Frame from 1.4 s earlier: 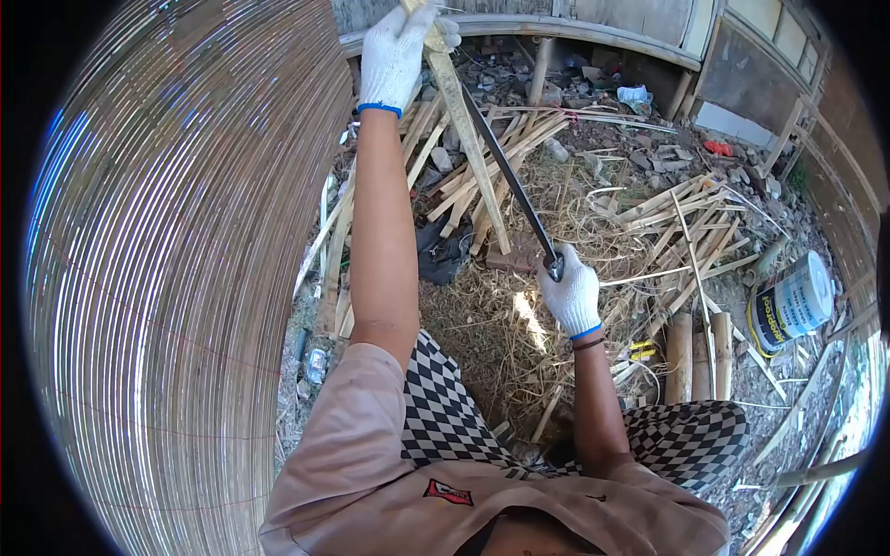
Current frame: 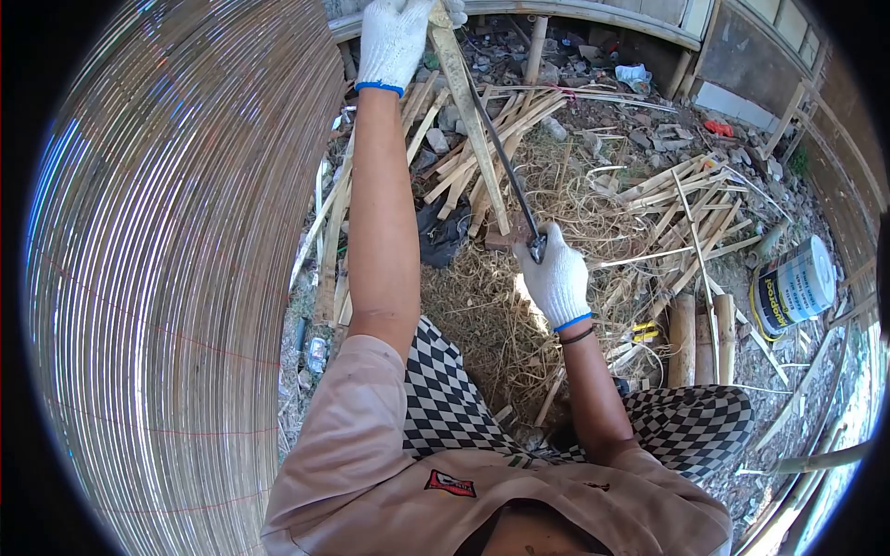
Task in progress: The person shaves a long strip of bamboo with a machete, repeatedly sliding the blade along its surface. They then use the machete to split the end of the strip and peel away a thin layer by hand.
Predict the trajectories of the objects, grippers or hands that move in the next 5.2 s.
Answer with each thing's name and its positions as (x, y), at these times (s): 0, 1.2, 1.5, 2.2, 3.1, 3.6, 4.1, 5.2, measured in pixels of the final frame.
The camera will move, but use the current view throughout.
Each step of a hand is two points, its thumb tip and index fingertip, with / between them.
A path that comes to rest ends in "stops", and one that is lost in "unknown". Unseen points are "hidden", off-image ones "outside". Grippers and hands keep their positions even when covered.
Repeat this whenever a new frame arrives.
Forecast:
long bamboo strip: (466, 100) (463, 95) (471, 90) (490, 104) (492, 116) (468, 124) (455, 127) (461, 100)
machete: (506, 167) (463, 135) (500, 158) (506, 169) (516, 185) (535, 227) (526, 228) (485, 153)
left hand: outside outside/(423, 1) (436, 0)/(425, 13) outside/(450, 11) outside/(448, 12) outside/(406, 25) (338, 19)/(384, 47) outside/(396, 28)
right hand: (519, 245)/(541, 240) (462, 201)/(481, 187) (497, 228)/(506, 219) (520, 244)/(527, 230) (523, 251)/(525, 247) (519, 270)/(518, 272) (521, 267)/(523, 272) (491, 245)/(489, 243)

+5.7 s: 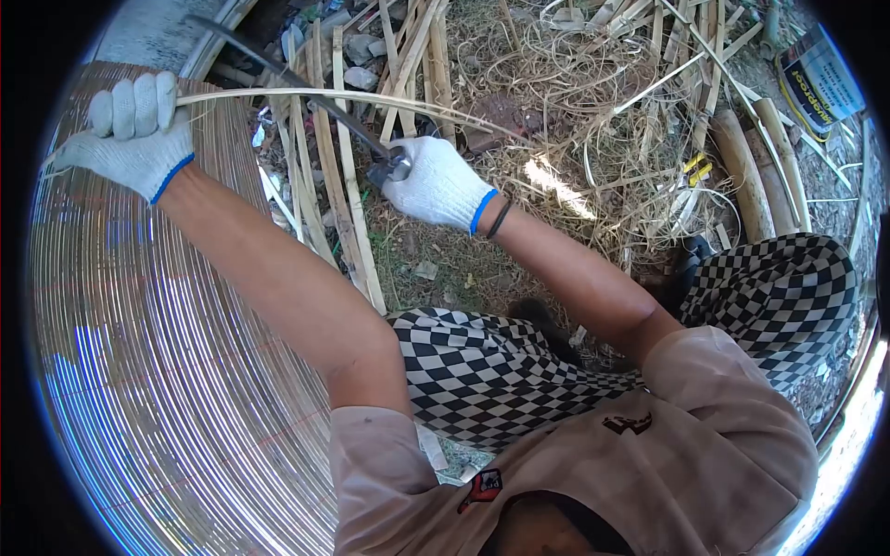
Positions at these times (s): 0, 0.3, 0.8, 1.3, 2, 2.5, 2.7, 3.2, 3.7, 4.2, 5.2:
long bamboo strip: (243, 93) (302, 108) (286, 138) (286, 136) (282, 136) (285, 135) (282, 131) (279, 110) outside outside (207, 85)
machete: (317, 97) (441, 103) (426, 113) (419, 112) (416, 110) (466, 117) (403, 124) (481, 119) (474, 133) stops
left hand: (61, 177)/(111, 142) (90, 153)/(117, 161) (91, 232)/(126, 205) (87, 237)/(122, 204) (85, 232)/(119, 206) (87, 237)/(120, 204) (87, 224)/(120, 204) (90, 152)/(111, 159) unknown
right hand: (397, 170)/(404, 173) (459, 165)/(462, 165) (458, 157)/(462, 152) (458, 154)/(460, 149) (456, 151)/(459, 147) (483, 168)/(488, 171) (463, 174)/(470, 164) (499, 161)/(511, 158) (354, 50)/(367, 42) (387, 57)/(388, 55) (393, 110)/(403, 93)

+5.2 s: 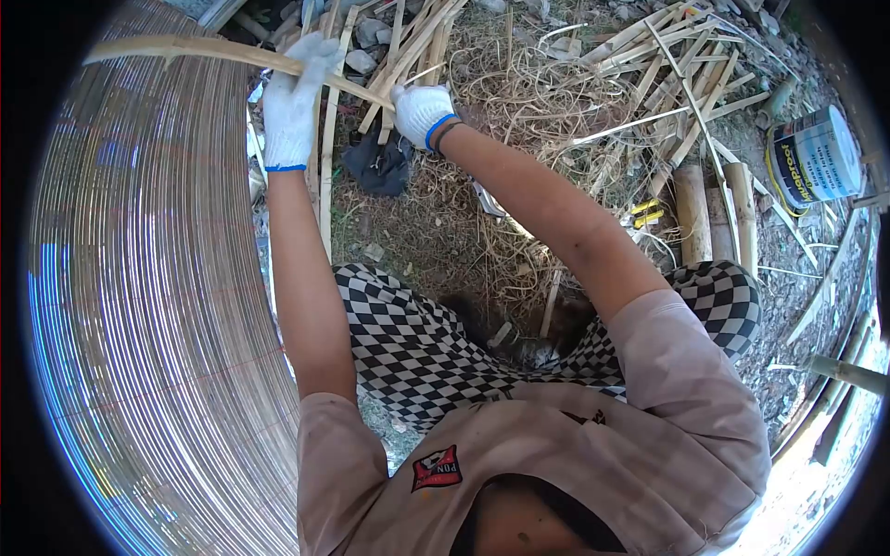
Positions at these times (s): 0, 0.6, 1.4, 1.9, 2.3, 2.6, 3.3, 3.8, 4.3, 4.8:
long bamboo strip: (250, 54) (245, 105) (323, 37) (320, 35) (321, 6) outside outside outside (447, 28) (382, 52)
left hand: (315, 55)/(313, 39) (297, 90)/(299, 90) (369, 60)/(355, 54) (361, 43)/(357, 45) (345, 39)/(339, 40) (364, 36)/(344, 52) (318, 75)/(311, 91) (397, 110)/(383, 109) (232, 91)/(233, 107) (231, 80)/(240, 74)
right hand: (395, 111)/(407, 98) (459, 154)/(460, 144) (417, 93)/(423, 86) (443, 50)/(460, 48) (377, 38)/(385, 23) (369, 7)/(392, 16) outside (413, 24)/(418, 34) (538, 58)/(546, 58) (545, 45)/(535, 52)

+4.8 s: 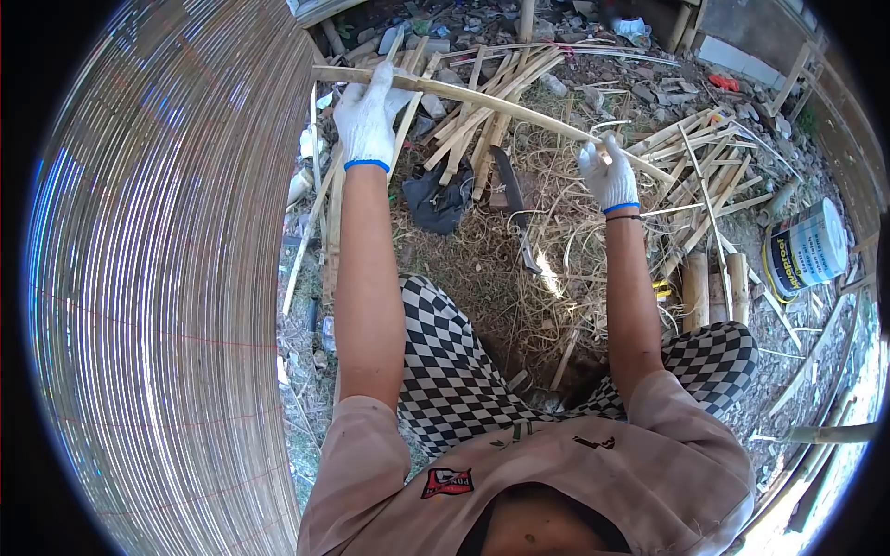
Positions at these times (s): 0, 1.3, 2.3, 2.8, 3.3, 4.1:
long bamboo strip: (501, 106) (339, 93) (378, 66) (362, 80) (383, 94) (391, 95)
machete: (512, 197) (529, 187) (430, 38) (390, 61) (432, 86) (475, 104)
left hand: (384, 68)/(385, 69) (141, 76)/(206, 66) (155, 49)/(271, 5) (159, 56)/(250, 40) (158, 74)/(240, 58) (162, 27)/(214, 40)
right hand: (611, 137)/(600, 141) (531, 224)/(544, 226) (456, 115)/(477, 98) (433, 132)/(454, 122) (448, 152)/(457, 141) (488, 171)/(491, 160)

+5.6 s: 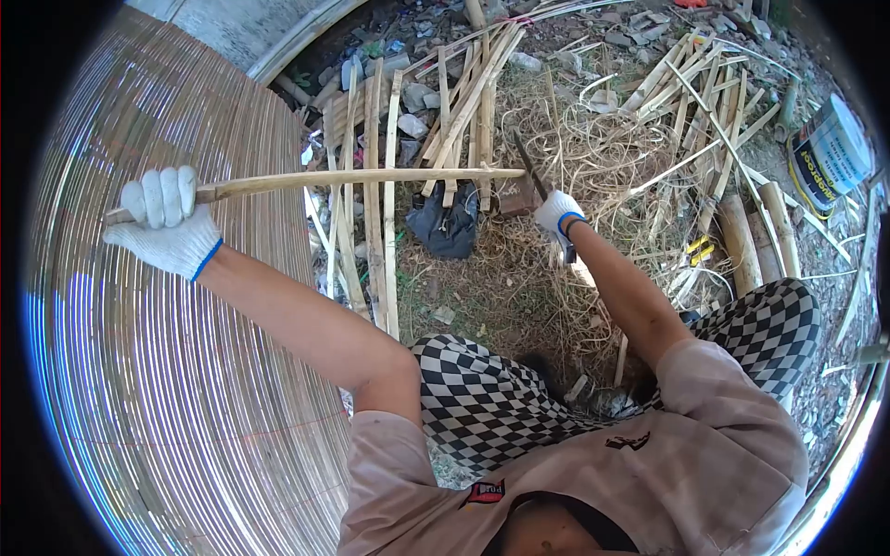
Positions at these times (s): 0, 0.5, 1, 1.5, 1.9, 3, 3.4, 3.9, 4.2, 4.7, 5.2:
long bamboo strip: (320, 178) (294, 147) (317, 138) (318, 149) (326, 158) (318, 143) (321, 151) (334, 151) (335, 162) (334, 166) (327, 170)
machete: (537, 181) (353, 130) (408, 130) (440, 157) (438, 160) (437, 152) (429, 157) (405, 154) (397, 162) (406, 164) (432, 162)
left hand: (104, 243)/(146, 233) (76, 180)/(131, 178) (89, 130)/(131, 145) (105, 174)/(129, 121) (113, 164)/(140, 169) (126, 135)/(164, 114) (148, 119)/(174, 121) (149, 110)/(177, 138) (141, 144)/(179, 166) (129, 175)/(175, 176) (126, 191)/(173, 180)
right hand: (539, 210)/(548, 209) (437, 166)/(448, 151) (466, 185)/(485, 183) (484, 193)/(499, 194) (483, 189)/(498, 188) (482, 182)/(496, 184) (494, 192)/(494, 186) (460, 195)/(469, 194) (450, 197)/(464, 197) (452, 203)/(466, 204) (468, 199)/(480, 203)

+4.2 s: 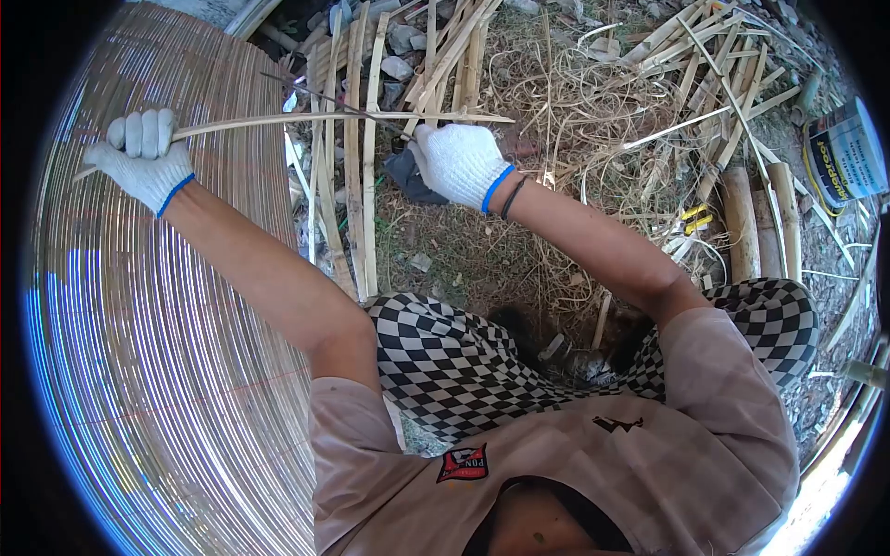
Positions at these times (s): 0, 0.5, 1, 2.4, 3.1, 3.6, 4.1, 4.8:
long bamboo strip: (285, 118) (286, 122) (280, 126) (284, 114) (287, 131) (282, 127) (273, 119) (228, 107)
machete: (356, 110) (365, 112) (399, 106) (462, 104) (480, 122) (497, 130) (510, 142) (352, 88)
left hand: (86, 149)/(123, 158) (82, 180)/(122, 168) (83, 194)/(123, 171) (67, 188)/(111, 164) unknown
right hand: (415, 146)/(433, 145) (417, 153)/(434, 154) (439, 146)/(454, 150) (494, 142)/(501, 142) (495, 153)/(508, 160) (510, 168)/(519, 171) (534, 181)/(541, 184) (409, 147)/(425, 141)

